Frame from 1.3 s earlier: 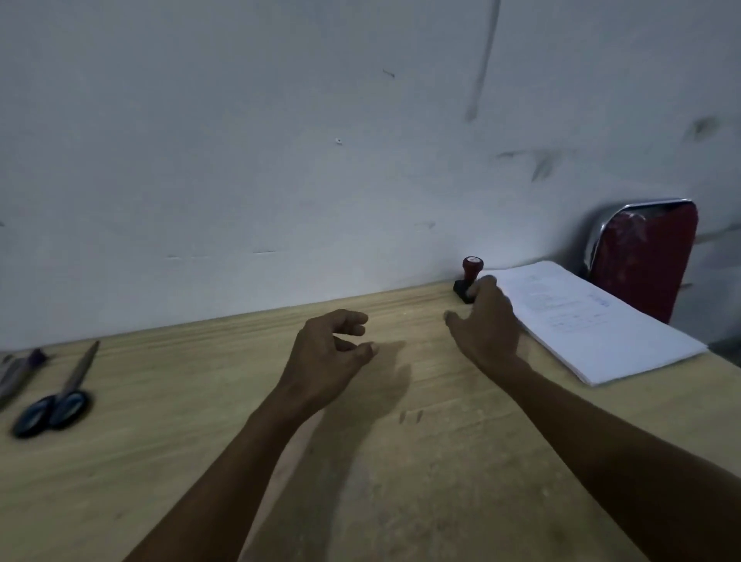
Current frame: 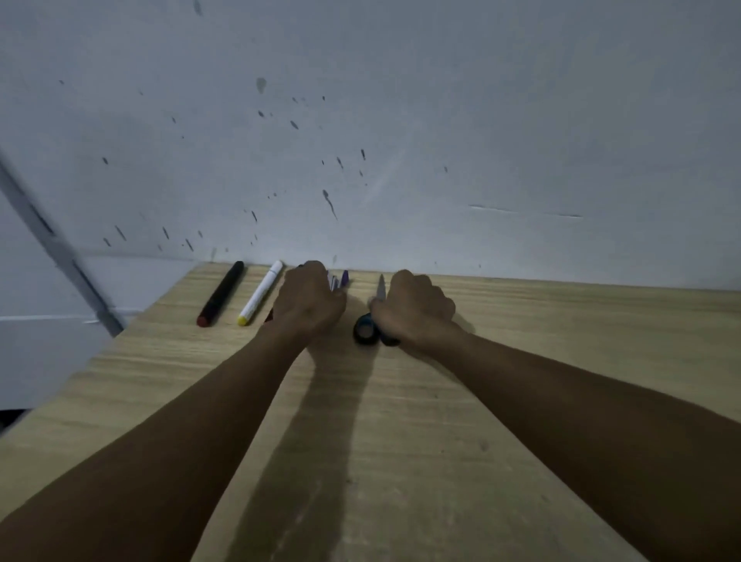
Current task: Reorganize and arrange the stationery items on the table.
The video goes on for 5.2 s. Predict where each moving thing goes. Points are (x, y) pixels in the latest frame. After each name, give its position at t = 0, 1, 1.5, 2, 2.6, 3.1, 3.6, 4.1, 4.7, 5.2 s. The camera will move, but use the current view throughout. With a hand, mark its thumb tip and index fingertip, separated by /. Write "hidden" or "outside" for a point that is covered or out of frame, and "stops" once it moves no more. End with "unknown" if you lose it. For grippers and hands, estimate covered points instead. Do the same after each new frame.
scissors with black and blue handles: (379, 314) (574, 465) outside outside outside outside stops
purple and white stapler: (337, 287) (461, 418) outside outside outside outside outside stops
white marker with yellow end: (261, 292) (261, 292) (261, 292) (261, 292) (261, 292) (261, 292) (261, 292) (261, 292) (268, 296) (390, 429)
black marker with red end: (271, 314) (271, 314) (271, 314) (271, 314) (271, 314) (271, 314) (271, 314) (271, 314) (307, 311) (500, 470)
left hand: (340, 285)/(326, 286) (470, 433)/(455, 473) outside outside outside (641, 534)/(586, 504) (293, 401)/(283, 389) (241, 298)/(237, 305) (268, 314)/(253, 305) (401, 491)/(391, 507)
right hand: (376, 296)/(392, 297) (579, 441)/(585, 448) outside outside outside outside (363, 456)/(364, 435) (279, 312)/(294, 295) (301, 332)/(312, 316) (513, 530)/(544, 525)

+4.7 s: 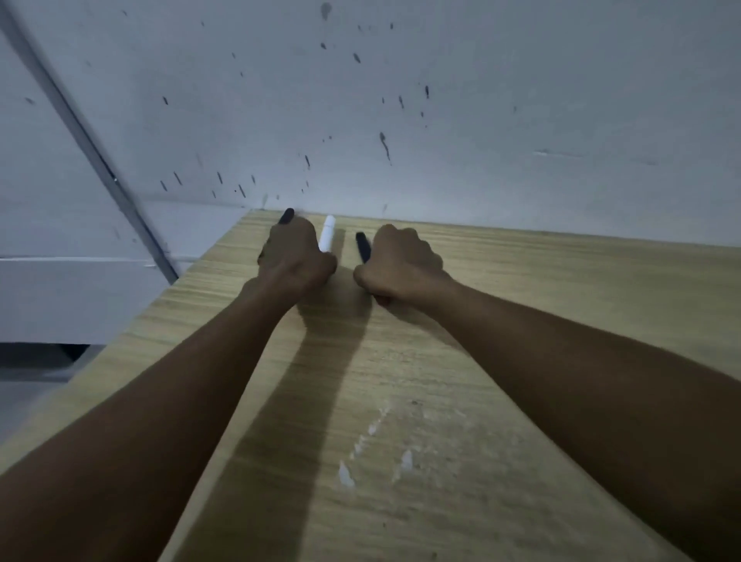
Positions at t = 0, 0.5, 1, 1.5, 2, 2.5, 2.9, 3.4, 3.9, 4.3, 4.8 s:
white marker with yellow end: (325, 240) (466, 360) (698, 534) (711, 545) (684, 530) (679, 500) (675, 478) stops
black marker with red end: (366, 255) (569, 406) outside outside outside outside stops
black marker with red end: (277, 232) (277, 232) (277, 232) (277, 232) (277, 232) (277, 232) (277, 232) (279, 231) (340, 309) (552, 528) outside
left hand: (327, 256)/(312, 247) (484, 413)/(472, 428) outside outside outside (491, 435)/(459, 416) (286, 309)/(278, 303) (284, 242)/(264, 242) (344, 324)/(332, 329) outside outside
right hand: (361, 274)/(373, 259) (596, 457)/(628, 455) outside outside outside (610, 495)/(628, 460) (380, 364)/(399, 352) (358, 300)/(374, 289) (438, 371)/(454, 358) outside outside

